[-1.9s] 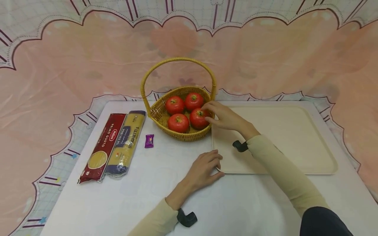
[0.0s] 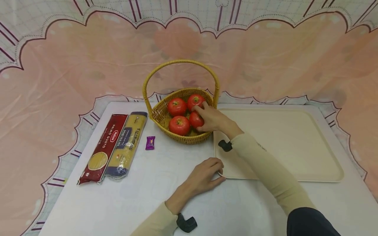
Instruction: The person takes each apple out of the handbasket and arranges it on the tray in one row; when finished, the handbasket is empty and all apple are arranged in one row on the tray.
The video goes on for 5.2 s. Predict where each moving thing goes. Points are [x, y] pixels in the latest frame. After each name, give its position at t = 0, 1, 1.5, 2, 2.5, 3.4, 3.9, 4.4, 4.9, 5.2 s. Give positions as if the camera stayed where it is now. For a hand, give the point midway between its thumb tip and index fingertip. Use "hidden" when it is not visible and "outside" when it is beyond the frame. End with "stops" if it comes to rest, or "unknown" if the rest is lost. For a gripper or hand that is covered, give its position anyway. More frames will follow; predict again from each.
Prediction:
red apple: [199, 121] [202, 120] [206, 119] [210, 120] [214, 120] [220, 118] [224, 117] [228, 117] [229, 118] [230, 120]
right hand: [191, 120] [194, 118] [199, 119] [203, 119] [205, 119] [213, 115] [216, 114] [219, 114] [221, 115] [222, 116]

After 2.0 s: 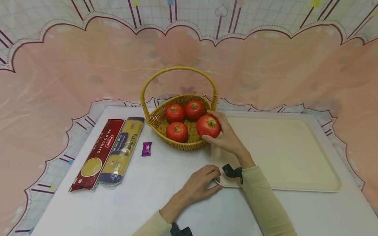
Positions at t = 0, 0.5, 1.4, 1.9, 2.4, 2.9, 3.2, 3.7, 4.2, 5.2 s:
red apple: [208, 127] [212, 127] [219, 124] [222, 123] [226, 123] [228, 124] [228, 126] stops
right hand: [201, 125] [203, 125] [212, 122] [214, 121] [218, 120] [220, 121] [220, 123] [220, 124] [221, 125] [225, 121]

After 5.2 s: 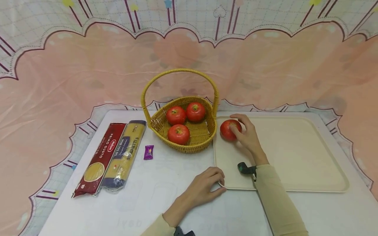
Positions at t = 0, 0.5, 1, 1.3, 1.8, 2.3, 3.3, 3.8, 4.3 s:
right hand: [226, 122] [223, 122] [209, 124] [200, 126] [189, 131] [182, 134] [174, 134] [173, 134] [175, 130]

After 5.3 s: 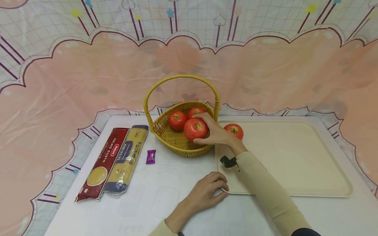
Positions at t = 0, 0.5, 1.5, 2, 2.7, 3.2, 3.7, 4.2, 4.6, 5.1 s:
red apple: [196, 130] [201, 130] [209, 129] [215, 130] [221, 130] [226, 130] [231, 128] [236, 126] [240, 125] [244, 125]
right hand: [189, 129] [194, 129] [202, 129] [208, 129] [213, 129] [218, 128] [223, 126] [229, 124] [233, 123] [237, 122]

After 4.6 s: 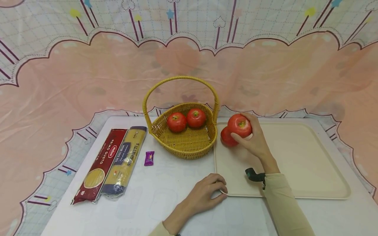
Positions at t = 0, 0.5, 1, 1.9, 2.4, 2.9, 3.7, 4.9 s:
red apple: [239, 127] [243, 126] [247, 127] [252, 128] [253, 131] [253, 134] stops
right hand: [232, 124] [237, 124] [239, 124] [244, 124] [245, 126] [246, 128] [246, 129] [228, 126]

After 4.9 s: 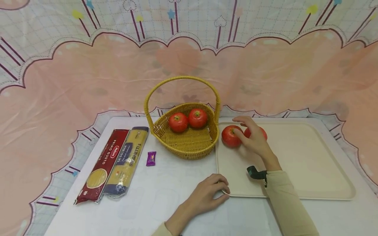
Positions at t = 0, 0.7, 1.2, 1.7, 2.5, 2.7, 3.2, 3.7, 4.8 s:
right hand: [229, 126] [214, 126] [206, 127] [198, 128] [190, 126] [189, 124] [187, 121] [187, 123] [186, 127]

